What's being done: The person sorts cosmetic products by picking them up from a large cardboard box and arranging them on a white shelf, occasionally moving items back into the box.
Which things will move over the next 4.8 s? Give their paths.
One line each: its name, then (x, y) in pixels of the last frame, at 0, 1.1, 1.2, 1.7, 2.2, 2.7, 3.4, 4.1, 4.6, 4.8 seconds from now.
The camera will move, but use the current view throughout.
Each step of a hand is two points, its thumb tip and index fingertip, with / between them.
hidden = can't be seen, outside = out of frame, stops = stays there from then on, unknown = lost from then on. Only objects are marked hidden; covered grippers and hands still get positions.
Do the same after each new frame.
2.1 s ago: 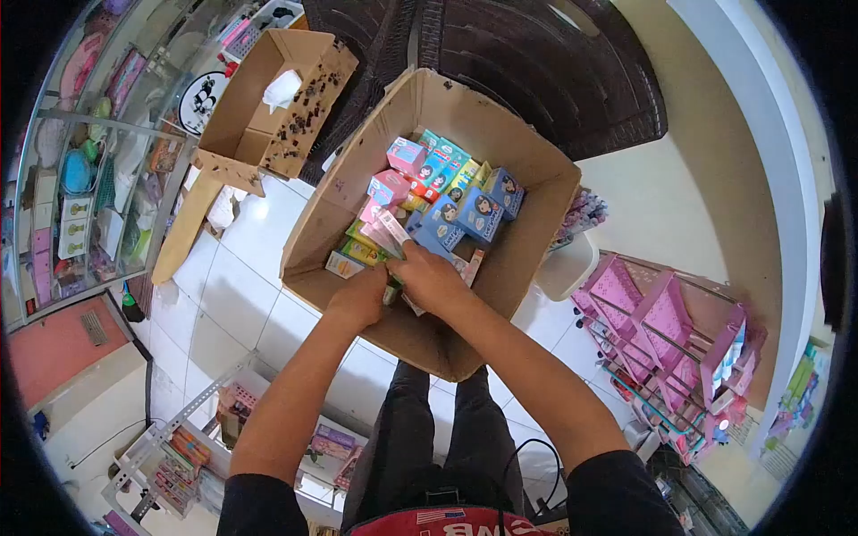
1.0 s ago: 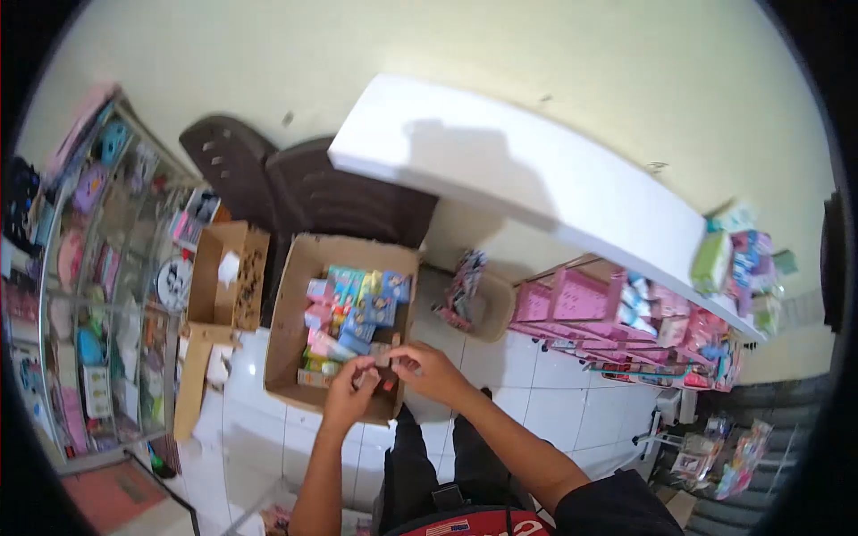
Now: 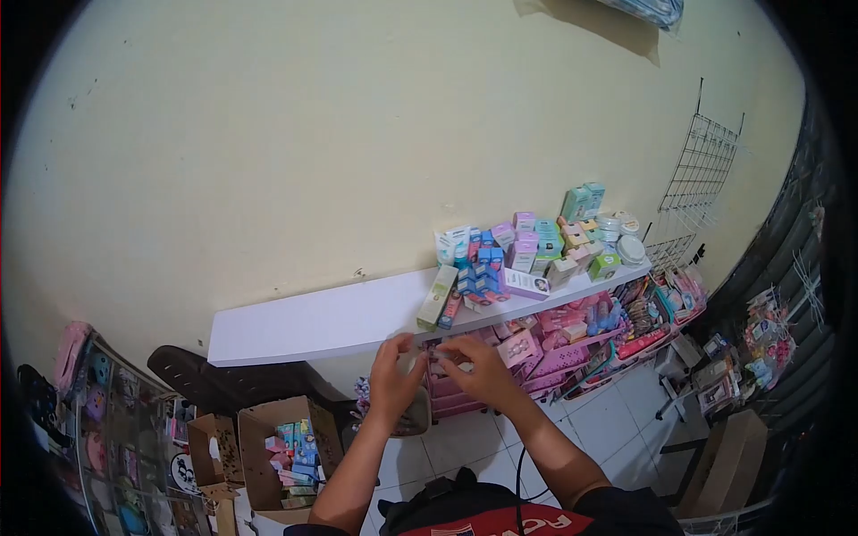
long green and white carton: (436, 297) (388, 298) (386, 295) (308, 354) (235, 445) (266, 486) (272, 492) (283, 487) (276, 477) (276, 477)
long green and white carton: (442, 292) (402, 286) (398, 274) (341, 327) (267, 432) (282, 465) (270, 476) (283, 481) stops
left hand: (424, 358)/(412, 338) (396, 309)/(380, 286) (377, 301)/(369, 286) (294, 334)/(278, 338) (232, 433)/(221, 440) (261, 477)/(254, 481) (266, 487)/(259, 488) (277, 488)/(273, 484) (269, 485)/(262, 479) (273, 483)/(268, 478)
right hand: (443, 364)/(441, 348) (418, 291)/(404, 275) (411, 288)/(398, 264) (336, 308)/(321, 285) (258, 429)/(248, 406) (273, 464)/(264, 455) (262, 473)/(255, 468) (281, 478)/(275, 475) (283, 469)/(279, 462) (287, 465)/(286, 458)

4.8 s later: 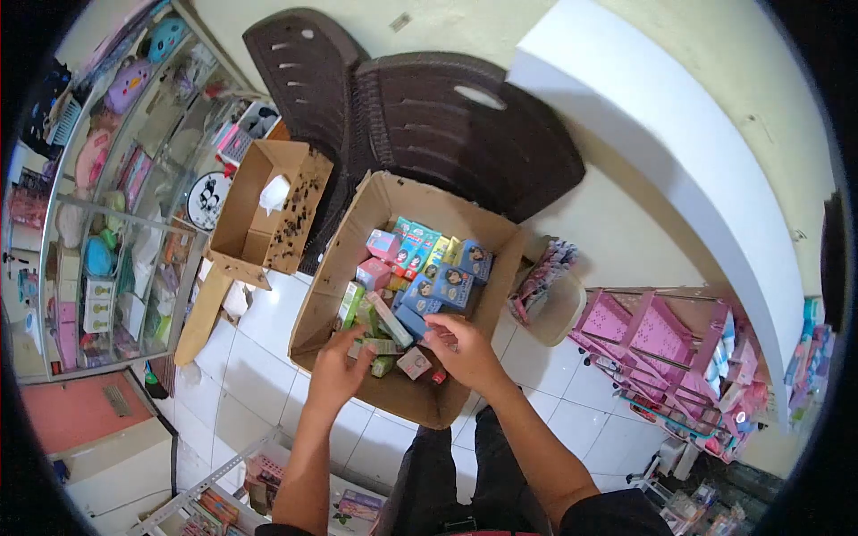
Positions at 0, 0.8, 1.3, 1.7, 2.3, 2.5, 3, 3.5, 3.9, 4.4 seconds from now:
white tube with teal cap: (816, 302) (816, 302) (816, 302) (814, 306) (804, 295) (811, 287) (788, 299) (437, 336) (431, 328) hidden
white tube with teal cap: (823, 315) (823, 315) (823, 315) (820, 320) (810, 308) (822, 308) (812, 349) (542, 377) (460, 324) hidden
left hand: (370, 349)/(361, 328) (698, 436)/(706, 410) unknown
right hand: (426, 338)/(426, 320) (725, 443)/(730, 416) unknown

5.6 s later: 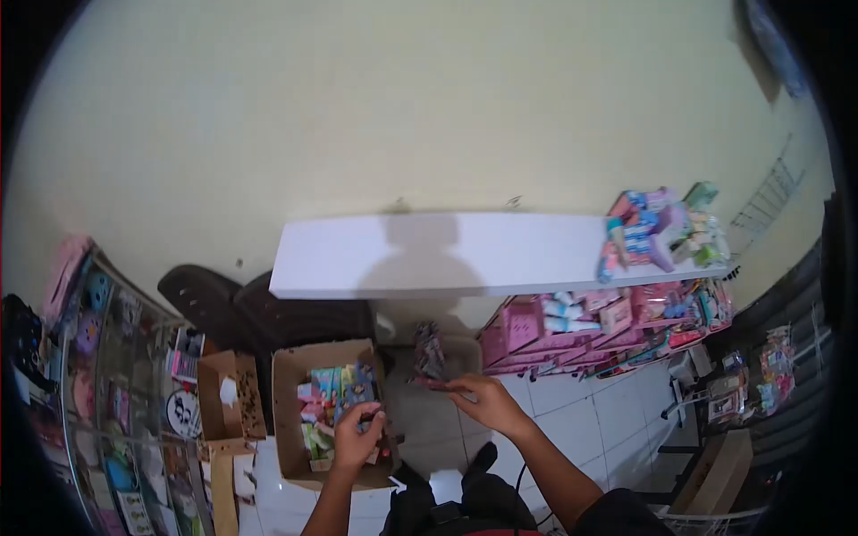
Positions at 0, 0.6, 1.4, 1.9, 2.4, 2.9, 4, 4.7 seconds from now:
bunch of pink and blue cartons: (609, 261) (609, 261) (611, 254) (595, 266) (562, 225) (568, 230) (615, 282) (596, 255)
bunch of pink and blue cartons: hidden (658, 242) (656, 237) (646, 235) hidden hidden hidden (667, 206)
white tube with turquoise cap: hidden hidden (613, 228) (613, 228) (607, 228) (606, 244) (606, 227) (612, 248)
left hand: (381, 415)/(376, 407) (556, 365)/(551, 354) (628, 255)/(625, 230) (611, 276)/(610, 249) (586, 223)/(575, 211) (592, 224)/(584, 207) (644, 290)/(624, 262) (623, 260)/(604, 234)
right hand: (452, 397)/(451, 385) (647, 352)/(647, 338) (657, 252)/(656, 233) (642, 248)/(641, 228) (621, 279)/(616, 259) (621, 270)/(624, 236) (616, 250)/(619, 238) (659, 203)/(655, 187)

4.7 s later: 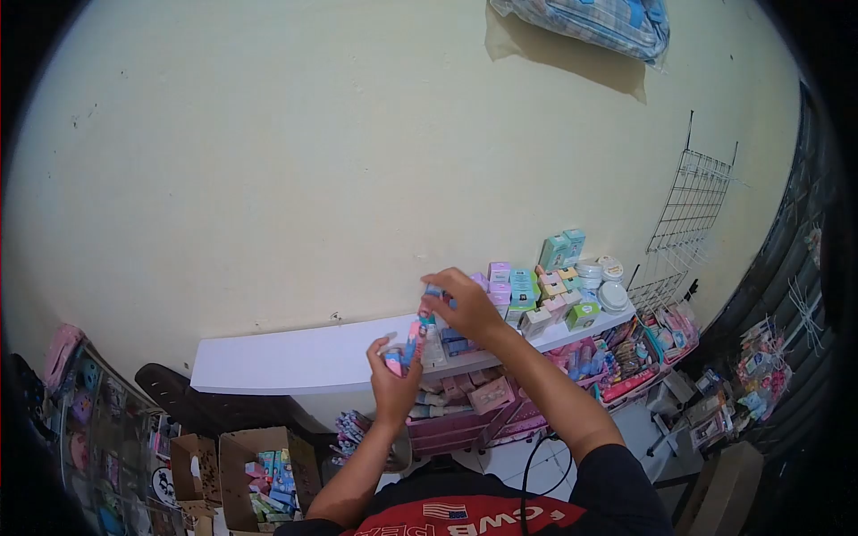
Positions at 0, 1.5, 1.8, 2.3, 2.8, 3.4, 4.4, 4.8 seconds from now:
bunch of pink and blue cartons: (401, 354) (372, 356) (364, 384) (294, 449) (217, 483) (221, 487) (310, 518) (297, 513)
bunch of pink and blue cartons: (432, 301) (419, 322) (405, 356) (337, 416) (257, 477) (244, 476) (315, 511) (302, 507)
left hand: (415, 357)/(387, 338) (366, 332)/(367, 333) (361, 359)/(360, 354) (278, 426)/(280, 422) (221, 473)/(218, 473) (226, 483)/(220, 483) (307, 511)/(309, 517) (296, 509)/(293, 516)
right hand: (428, 300)/(427, 283) (415, 326)/(414, 295) (394, 351)/(398, 317) (322, 391)/(317, 393) (236, 466)/(238, 465) (231, 474)/(234, 469) (302, 501)/(308, 499) (295, 499)/(298, 494)

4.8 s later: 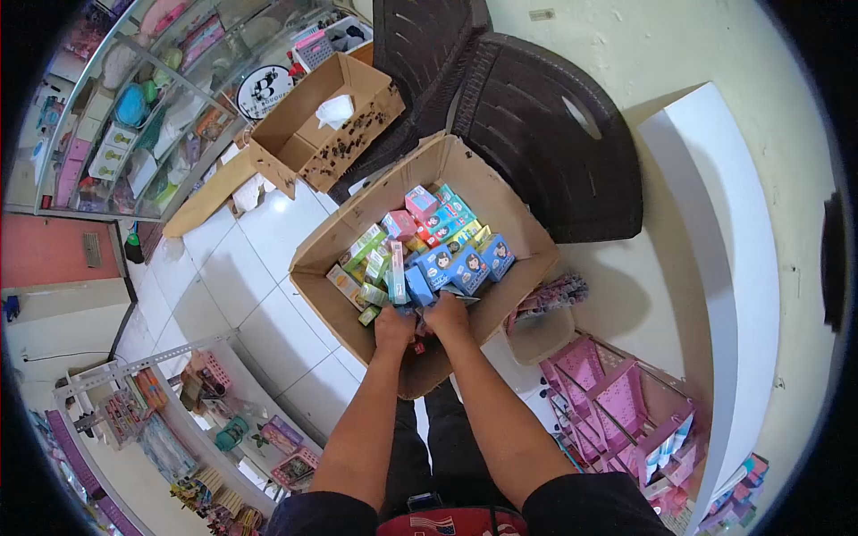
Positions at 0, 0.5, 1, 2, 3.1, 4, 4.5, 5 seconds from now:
small pink and blue carton: (757, 475) (757, 475) (757, 475) (757, 475) (763, 471) hidden hidden outside
small pink and blue carton: (756, 483) (756, 483) (756, 483) (756, 483) (760, 480) hidden (744, 505) (690, 509)
left hand: (412, 313)/(393, 308) (425, 321)/(416, 301) (485, 415)/(491, 383) outside unknown
right hand: (428, 307)/(437, 299) (451, 308)/(452, 295) (580, 427)/(585, 402) outside unknown

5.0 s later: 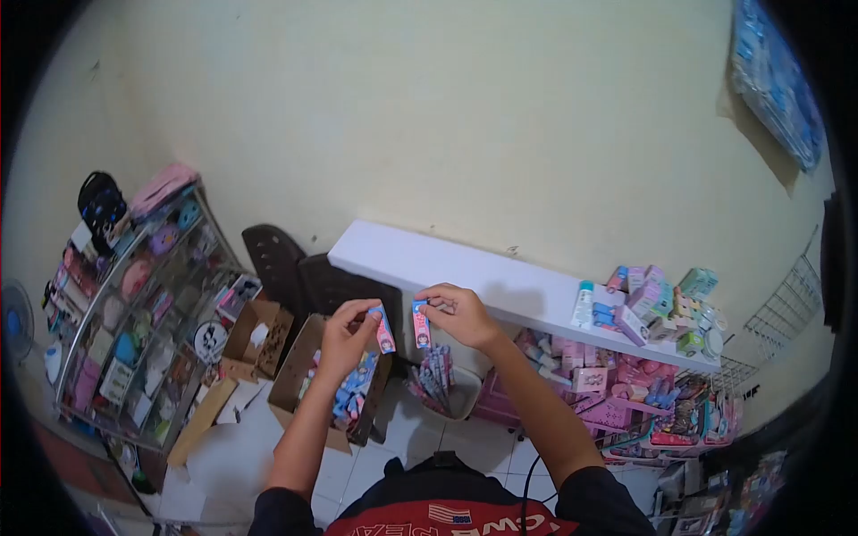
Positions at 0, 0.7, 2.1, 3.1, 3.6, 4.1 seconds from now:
small pink and blue carton: (382, 328) (320, 380) hidden hidden hidden hidden
small pink and blue carton: (421, 324) (335, 374) hidden hidden hidden hidden
left hand: (376, 316)/(377, 304) (322, 376)/(321, 370) (345, 387)/(347, 385) (534, 371)/(536, 365) (600, 325)/(606, 312) (602, 329)/(611, 310)
right hand: (422, 309)/(417, 298) (338, 367)/(333, 360) (373, 378)/(374, 374) (581, 387)/(582, 376) (641, 296)/(641, 285) (626, 276)/(624, 272)

